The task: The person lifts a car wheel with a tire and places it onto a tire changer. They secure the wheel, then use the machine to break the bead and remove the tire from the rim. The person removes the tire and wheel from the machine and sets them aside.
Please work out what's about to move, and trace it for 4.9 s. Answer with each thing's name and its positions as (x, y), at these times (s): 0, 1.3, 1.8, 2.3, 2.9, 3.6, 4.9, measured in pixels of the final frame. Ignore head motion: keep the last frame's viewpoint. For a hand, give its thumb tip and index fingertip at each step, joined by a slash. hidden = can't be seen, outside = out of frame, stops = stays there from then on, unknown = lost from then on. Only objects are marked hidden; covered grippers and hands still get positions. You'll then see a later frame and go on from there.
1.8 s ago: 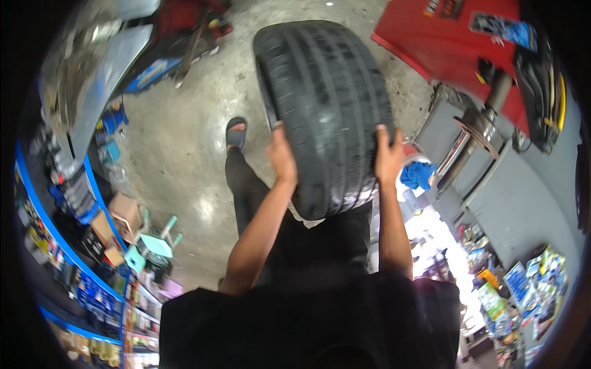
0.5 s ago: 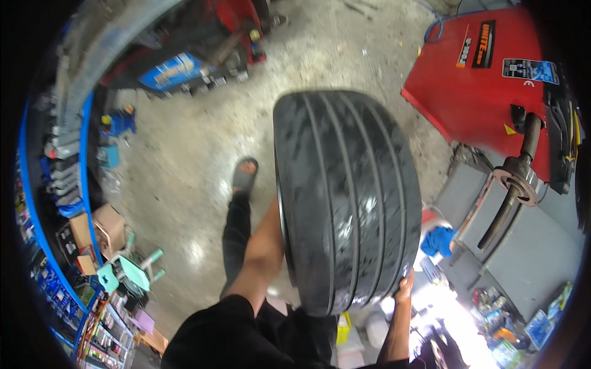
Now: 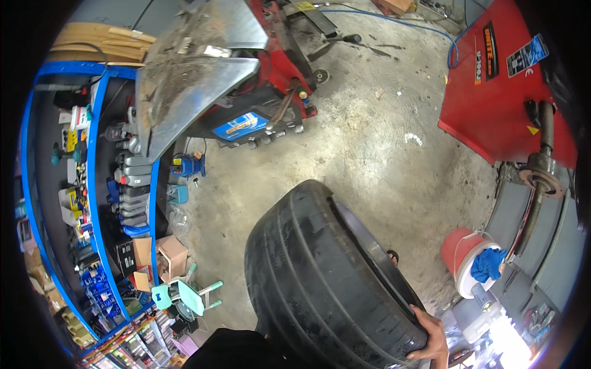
car wheel with black tire and silver rim: (331, 281) hidden (97, 57) (131, 36) (162, 42) (168, 49) (128, 56)

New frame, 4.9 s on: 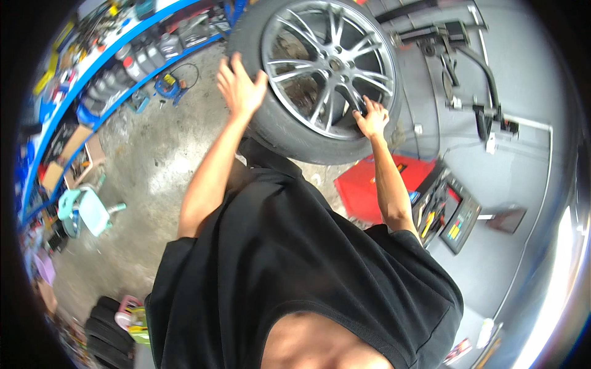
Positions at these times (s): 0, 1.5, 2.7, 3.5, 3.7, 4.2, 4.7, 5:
car wheel with black tire and silver rim: (319, 76) (316, 89) (320, 69) (322, 70) (324, 72) (324, 71) (325, 76) (328, 79)
left hand: (262, 72)/(238, 53) (237, 21)/(217, 13) (233, 25)/(209, 19) (235, 27)/(209, 18) (229, 45)/(205, 34) (228, 49)/(205, 39) (367, 164)/(381, 158) (369, 164)/(371, 156)
right hand: (354, 113)/(367, 97) (385, 125)/(395, 127) (383, 119)/(394, 121) (381, 122)/(394, 126) (381, 125)/(394, 130) (381, 122)/(395, 126) (388, 101)/(402, 103) (381, 97)/(395, 96)

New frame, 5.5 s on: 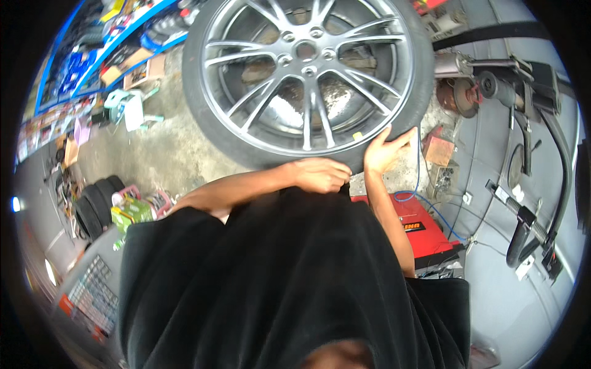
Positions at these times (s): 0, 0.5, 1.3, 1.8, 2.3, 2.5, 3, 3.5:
left hand: (331, 189)/(336, 186) (204, 129)/(211, 136) (190, 65)/(188, 72) (203, 54)/(190, 64) (216, 46)/(202, 56) (219, 45)/(206, 54) (219, 33)/(205, 31) (210, 41)/(198, 38)
right hand: (389, 125)/(418, 128) (390, 130)/(421, 131) (388, 138)/(416, 136) (391, 126)/(419, 128) (403, 124)/(427, 126) (404, 126)/(426, 126) (369, 146)/(395, 151) (428, 117)/(445, 119)

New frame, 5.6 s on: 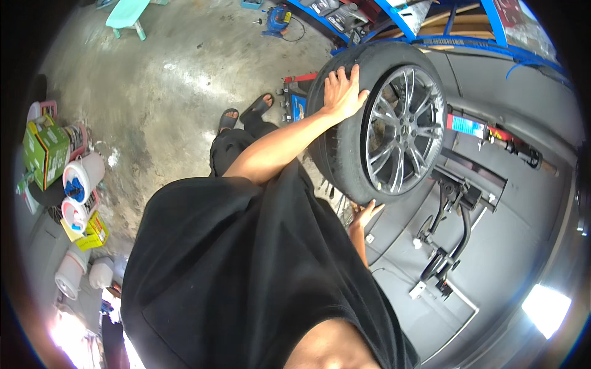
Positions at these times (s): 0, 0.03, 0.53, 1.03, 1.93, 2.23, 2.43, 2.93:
left hand: (365, 93)/(354, 66) (365, 94)/(354, 66) (360, 91)/(353, 63) (357, 89)/(351, 60) (350, 83)/(343, 55) (345, 77)/(336, 51) (343, 75)/(335, 49) (363, 48)/(362, 30)

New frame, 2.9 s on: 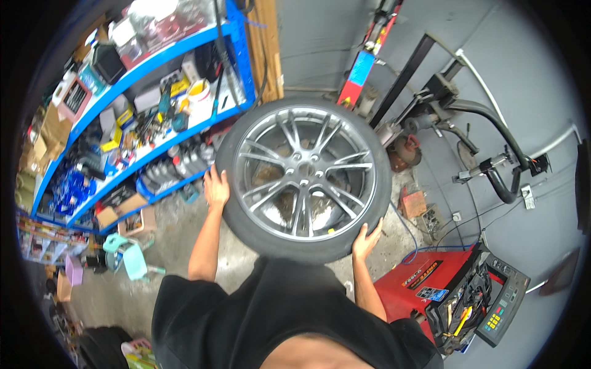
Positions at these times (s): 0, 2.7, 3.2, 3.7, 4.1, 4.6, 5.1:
red tire changer tilting column with mounting head: (362, 68) (360, 88) (370, 62) stops
bead press roller arm: (420, 123) (420, 123) (420, 123) (420, 123) (416, 123) (405, 127) (418, 127)
right hand: (365, 225)/(383, 219) (315, 45)/(328, 51) (317, 96)/(350, 69) (393, 193)/(402, 181) (426, 127)/(430, 127) (405, 136)/(408, 136) (436, 177)/(438, 166)

